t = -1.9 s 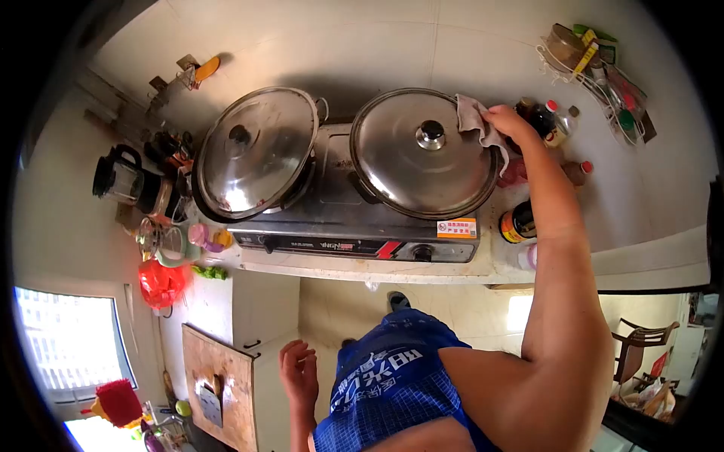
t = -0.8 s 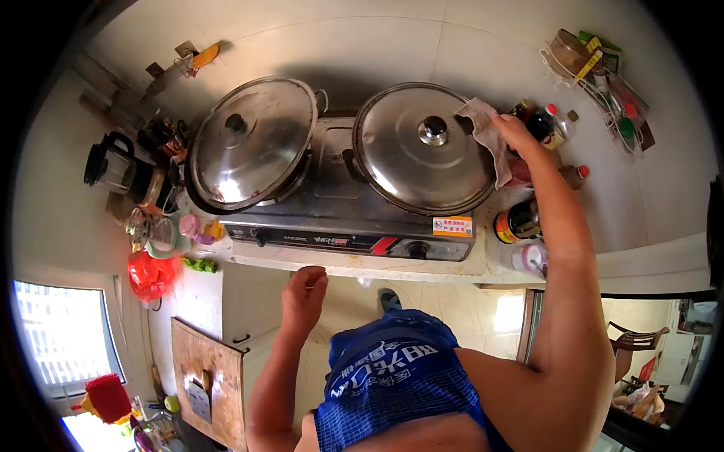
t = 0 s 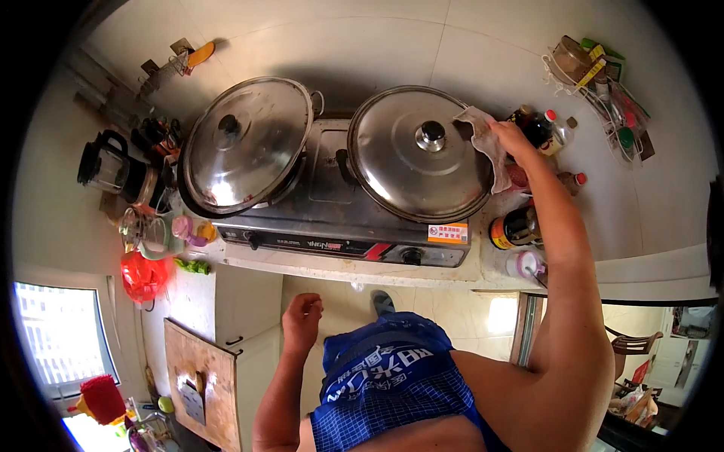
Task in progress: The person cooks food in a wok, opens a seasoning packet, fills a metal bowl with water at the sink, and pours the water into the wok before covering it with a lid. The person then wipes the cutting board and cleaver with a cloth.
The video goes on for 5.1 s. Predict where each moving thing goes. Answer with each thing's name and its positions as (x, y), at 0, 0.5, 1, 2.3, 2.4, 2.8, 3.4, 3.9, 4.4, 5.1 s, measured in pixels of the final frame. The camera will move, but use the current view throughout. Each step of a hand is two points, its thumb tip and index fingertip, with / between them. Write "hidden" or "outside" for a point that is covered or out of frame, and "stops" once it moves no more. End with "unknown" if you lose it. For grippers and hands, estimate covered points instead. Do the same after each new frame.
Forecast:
grey dish cloth: (485, 140) (489, 149) (501, 138) (497, 112) (508, 109) (463, 108) (424, 130) (356, 153) (202, 331) (201, 322)
steel wok lid with black knob: (421, 151) (421, 153) (421, 153) (461, 100) (474, 93) (441, 124) (420, 155) (382, 182) stops
left hand: (316, 305)/(317, 300) (312, 310)/(312, 307) (304, 329)/(305, 326) (276, 363)/(277, 360) (278, 363)/(279, 360) (282, 365)/(283, 362) (280, 382)/(281, 378) (267, 401)/(268, 397) (255, 423)/(255, 419) (198, 377)/(207, 375)
right hand: (490, 124)/(486, 134) (493, 132)/(489, 143) (517, 98)/(515, 106) (488, 84)/(493, 75) (502, 75)/(507, 70) (459, 103)/(470, 85) (428, 135)/(436, 117) (355, 152)/(371, 129) (199, 326)/(194, 313) (217, 330)/(205, 327)

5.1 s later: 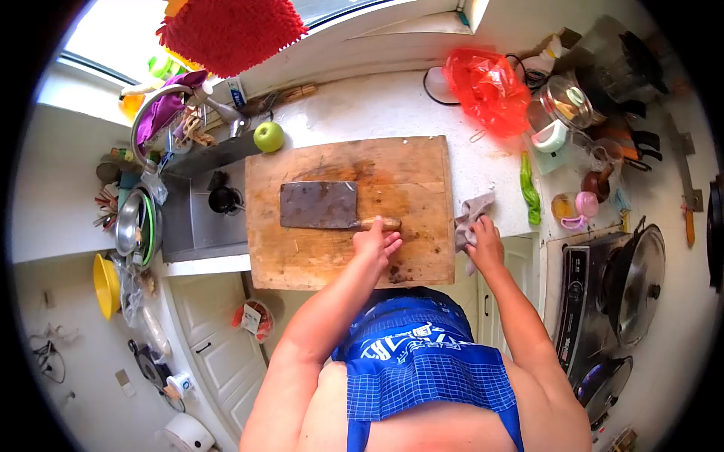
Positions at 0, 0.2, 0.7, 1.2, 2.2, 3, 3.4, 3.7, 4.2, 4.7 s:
grey dish cloth: (472, 219) (470, 227) (314, 235) (208, 202) (357, 183) (365, 184) (328, 236) (227, 187) (214, 195) (281, 251)
cleaver with wooden handle: (327, 207) (325, 207) (247, 221) (168, 251) (184, 232) (193, 231) (201, 218) (188, 216) (177, 223) (190, 218)
left hand: (378, 217)/(383, 225) (377, 219)/(377, 226) (263, 259)/(261, 253) (182, 290)/(180, 284) (187, 273)/(184, 269) (193, 271)/(190, 267) (190, 260)/(189, 254) (177, 260)/(176, 255) (169, 265)/(167, 259) (177, 260)/(176, 254)
right hand: (470, 246)/(471, 229) (474, 242)/(475, 231) (329, 239)/(315, 215) (214, 201)/(206, 192) (373, 185)/(371, 168) (375, 193)/(372, 175) (324, 237)/(328, 233) (231, 197)/(231, 187) (213, 199)/(219, 190) (280, 249)/(287, 247)

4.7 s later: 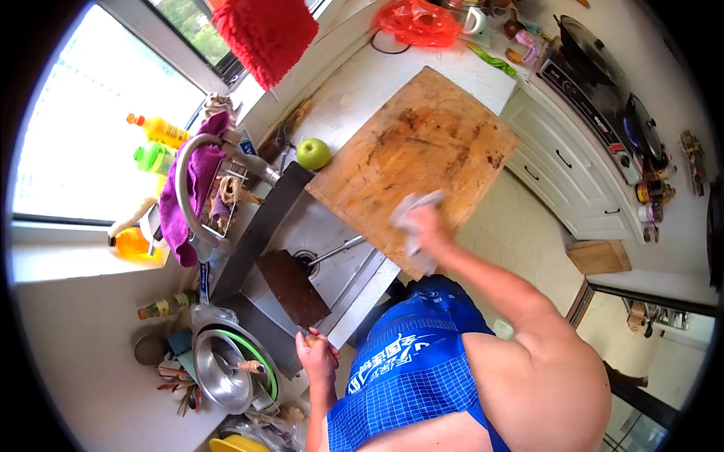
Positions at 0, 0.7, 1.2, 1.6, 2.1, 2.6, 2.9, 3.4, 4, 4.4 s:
grey dish cloth: (412, 221) (355, 286) (376, 272) (372, 278) (365, 280) (448, 251) (520, 243) (574, 215) (596, 235) (609, 241)
cleaver with wooden handle: (294, 290) (300, 250) (315, 249) (314, 252) (318, 243) (427, 197) (522, 193) (579, 177) (598, 205) (610, 212)
large stained wooden cutting board: (414, 167) (414, 167) (406, 174) (428, 187) (512, 217) (598, 270) (595, 296) (594, 299) (602, 282) (611, 269)
left hand: (321, 337)/(314, 334) (354, 302)/(339, 299) (373, 299)/(361, 297) (369, 298)/(357, 297) (360, 301)/(345, 295) (439, 261)/(429, 252) (518, 249)/(511, 242) (577, 219)/(572, 212) (603, 238)/(595, 232) (614, 248)/(612, 244)
right hand: (411, 218)/(411, 216) (386, 275)/(361, 250) (489, 131)/(491, 127) (517, 174)/(502, 175) (604, 265)/(591, 245) (623, 326)/(621, 315) (608, 324)/(606, 321) (606, 310)/(603, 311) (610, 283)/(604, 285) (613, 259)/(610, 262)

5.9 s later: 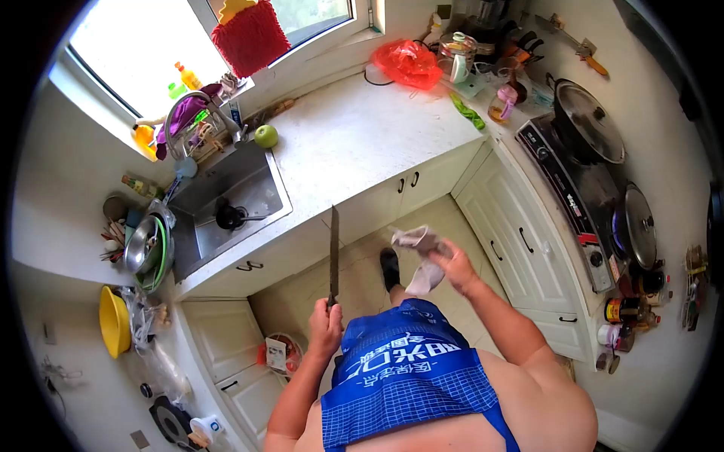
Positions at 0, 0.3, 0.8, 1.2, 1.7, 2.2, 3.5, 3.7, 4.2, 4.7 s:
grey dish cloth: (422, 253) (456, 136) (348, 132) (249, 178) (266, 188) (293, 137) stops
cleaver with wooden handle: (334, 255) (307, 226) (269, 214) (234, 214) (234, 192) (264, 159) (244, 109) (244, 108) (244, 110) (255, 107)
left hand: (337, 307)/(336, 307) (308, 270)/(306, 272) (269, 254)/(268, 255) (226, 252)/(227, 253) (227, 235)/(222, 229) (253, 199)/(246, 192) (227, 241)/(221, 237) (225, 259)/(222, 257) (222, 263)/(221, 263) (198, 260)/(197, 260)
right hand: (429, 255)/(427, 242) (460, 136)/(470, 134) (358, 150)/(349, 142) (268, 182)/(254, 173) (282, 193)/(274, 183) (292, 157)/(287, 139) (245, 103)/(248, 105) (245, 100)/(246, 100) (243, 103)/(245, 103) (254, 102)/(260, 91)

